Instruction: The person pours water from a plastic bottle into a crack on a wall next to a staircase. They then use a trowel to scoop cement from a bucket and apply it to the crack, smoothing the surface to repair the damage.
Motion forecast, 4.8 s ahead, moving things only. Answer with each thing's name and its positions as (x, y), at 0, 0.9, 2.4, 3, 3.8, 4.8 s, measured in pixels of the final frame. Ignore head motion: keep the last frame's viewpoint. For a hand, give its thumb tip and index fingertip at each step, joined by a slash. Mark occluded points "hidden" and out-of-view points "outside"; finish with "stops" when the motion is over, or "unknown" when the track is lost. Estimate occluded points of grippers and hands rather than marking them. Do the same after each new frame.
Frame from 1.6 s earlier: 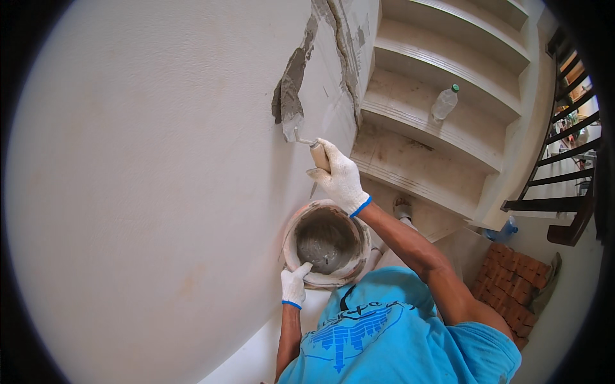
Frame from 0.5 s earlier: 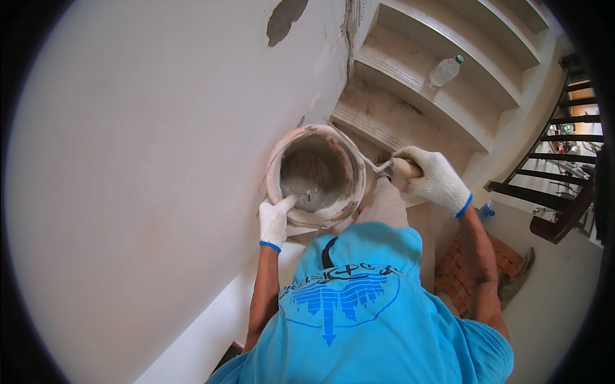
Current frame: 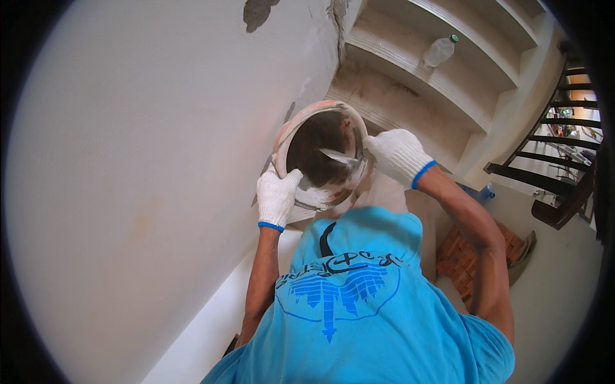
metal trowel with wooden handle: (352, 160) (323, 174) (320, 3) (284, 1) (300, 16) (289, 19)
round plastic cement bucket: (322, 156) (319, 155) (301, 154) (303, 153) (303, 155) (305, 160)
left hand: (297, 173)/(287, 168) (292, 168)/(286, 176) (269, 174)/(271, 189) (273, 172)/(274, 188) (273, 172)/(275, 186) (274, 176)/(273, 193)
right hand: (377, 152)/(378, 151) (351, 168)/(349, 171) (328, 46)/(330, 22) (294, 47)/(314, 8) (312, 67)/(331, 24) (297, 71)/(316, 30)

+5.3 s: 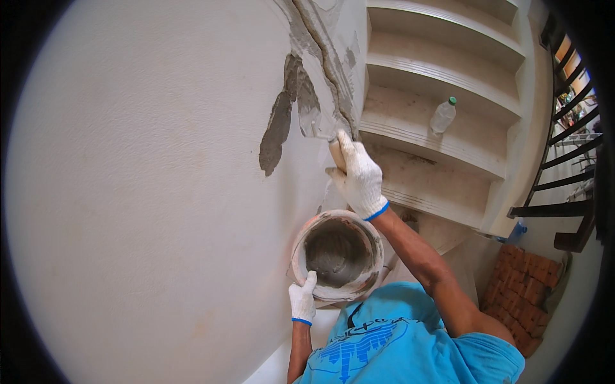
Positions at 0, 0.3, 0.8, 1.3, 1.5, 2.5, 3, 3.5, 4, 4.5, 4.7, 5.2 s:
metal trowel with wooden handle: (313, 127) (303, 111) (306, 96) (308, 111) (308, 131) (309, 96) (315, 129) (309, 94) (313, 88) (320, 122) (312, 103) (312, 114)
right hand: (332, 171)/(341, 132) (326, 157)/(330, 120) (327, 140)/(332, 104) (323, 158)/(330, 119) (330, 172)/(335, 132) (327, 140)/(335, 102) (343, 157)/(340, 123) (334, 133)/(335, 100) (337, 127)/(339, 92) (345, 151)/(344, 118) (337, 138)/(338, 105) (336, 147)/(337, 115)

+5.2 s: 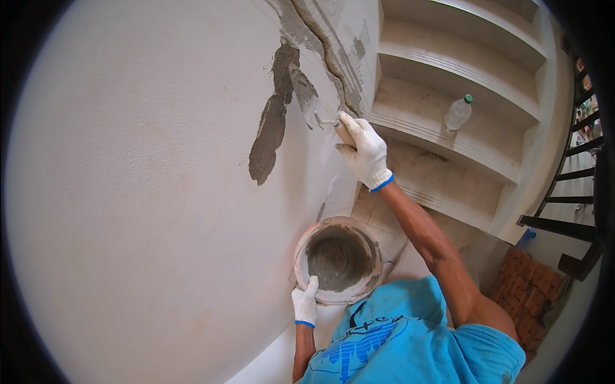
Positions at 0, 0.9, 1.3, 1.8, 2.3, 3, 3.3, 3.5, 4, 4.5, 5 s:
metal trowel with wooden handle: (315, 113) (295, 142) (301, 123) (302, 137) (314, 135) (304, 131) (297, 165) (299, 145) (296, 150) (312, 159) (298, 175)
right hand: (341, 149)/(341, 115) (325, 175)/(322, 144) (325, 165)/(327, 131) (327, 179)/(327, 144) (334, 176)/(337, 142) (326, 174)/(328, 141) (327, 195)/(324, 163) (323, 185)/(324, 152) (324, 189)/(323, 157) (332, 196)/(334, 166) (319, 209)/(319, 178)

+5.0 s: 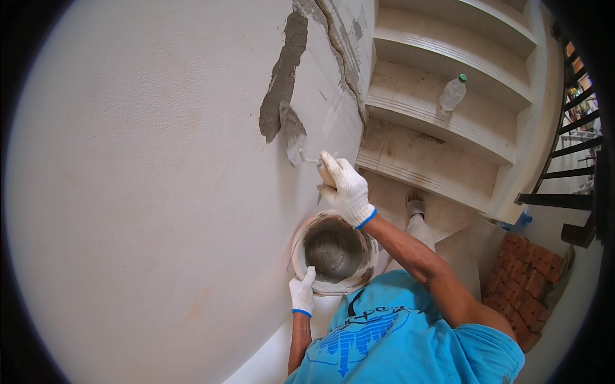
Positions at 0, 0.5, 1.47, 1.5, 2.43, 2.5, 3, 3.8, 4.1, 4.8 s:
metal trowel with wooden handle: (300, 150) (294, 156) (286, 163) (286, 168) (330, 109) (328, 99) (304, 120) (309, 122) (299, 103) (295, 139)
right hand: (322, 186)/(323, 151) (318, 194)/(319, 158) (315, 199)/(313, 164) (315, 203)/(312, 169) (342, 151)/(351, 115) (341, 142)/(350, 106) (328, 157)/(329, 120) (337, 153)/(336, 119) (329, 141)/(327, 104) (332, 162)/(324, 128)

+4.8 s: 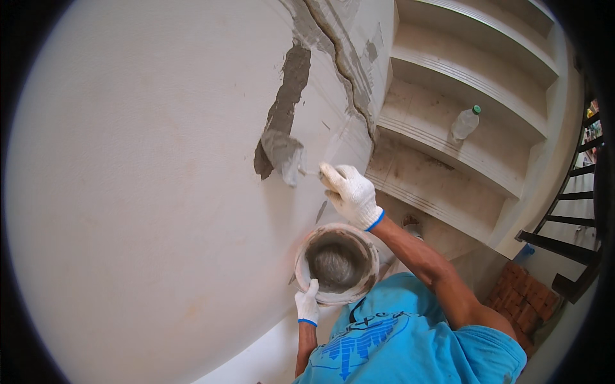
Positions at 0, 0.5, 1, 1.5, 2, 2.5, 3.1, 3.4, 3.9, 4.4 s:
metal trowel with wooden handle: (296, 168) (315, 98) (316, 106) (310, 144) (301, 169) (301, 165) (303, 178) (315, 148) (308, 171) (308, 208)
right hand: (330, 191)/(323, 161) (335, 142)/(338, 107) (335, 149)/(339, 113) (336, 177)/(335, 145) (330, 196)/(326, 166) (330, 193)/(325, 162) (333, 205)/(328, 174) (332, 191)/(336, 156) (326, 212)/(329, 180) (336, 239)/(331, 208)

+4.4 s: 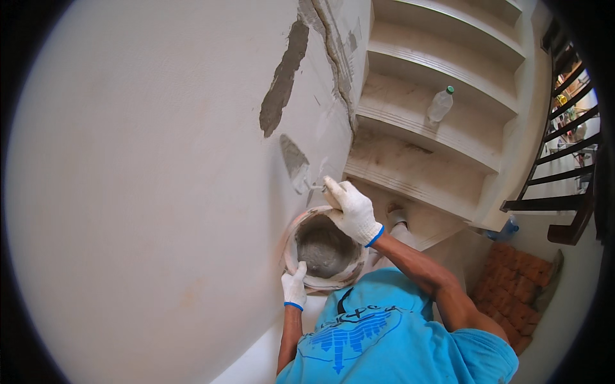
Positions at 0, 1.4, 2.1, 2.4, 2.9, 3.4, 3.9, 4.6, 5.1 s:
metal trowel with wooden handle: (304, 179) (359, 239) (339, 249) (338, 250) (361, 241) (348, 167) (318, 124) (301, 127) (299, 151)
round plastic cement bucket: (326, 248) (337, 239) (334, 237) (335, 237) (328, 238) stops
left hand: (303, 263)/(304, 264) (319, 248)/(314, 257) (315, 251)/(313, 257) (315, 251)/(313, 257) (305, 256)/(307, 262) stops
right hand: (331, 210)/(326, 177) (386, 232)/(381, 229) (356, 236)/(354, 235) (354, 240)/(351, 240) (393, 247)/(371, 241) (363, 211)/(352, 182) (330, 170)/(333, 132) (316, 170)/(323, 132) (320, 192)/(322, 155)

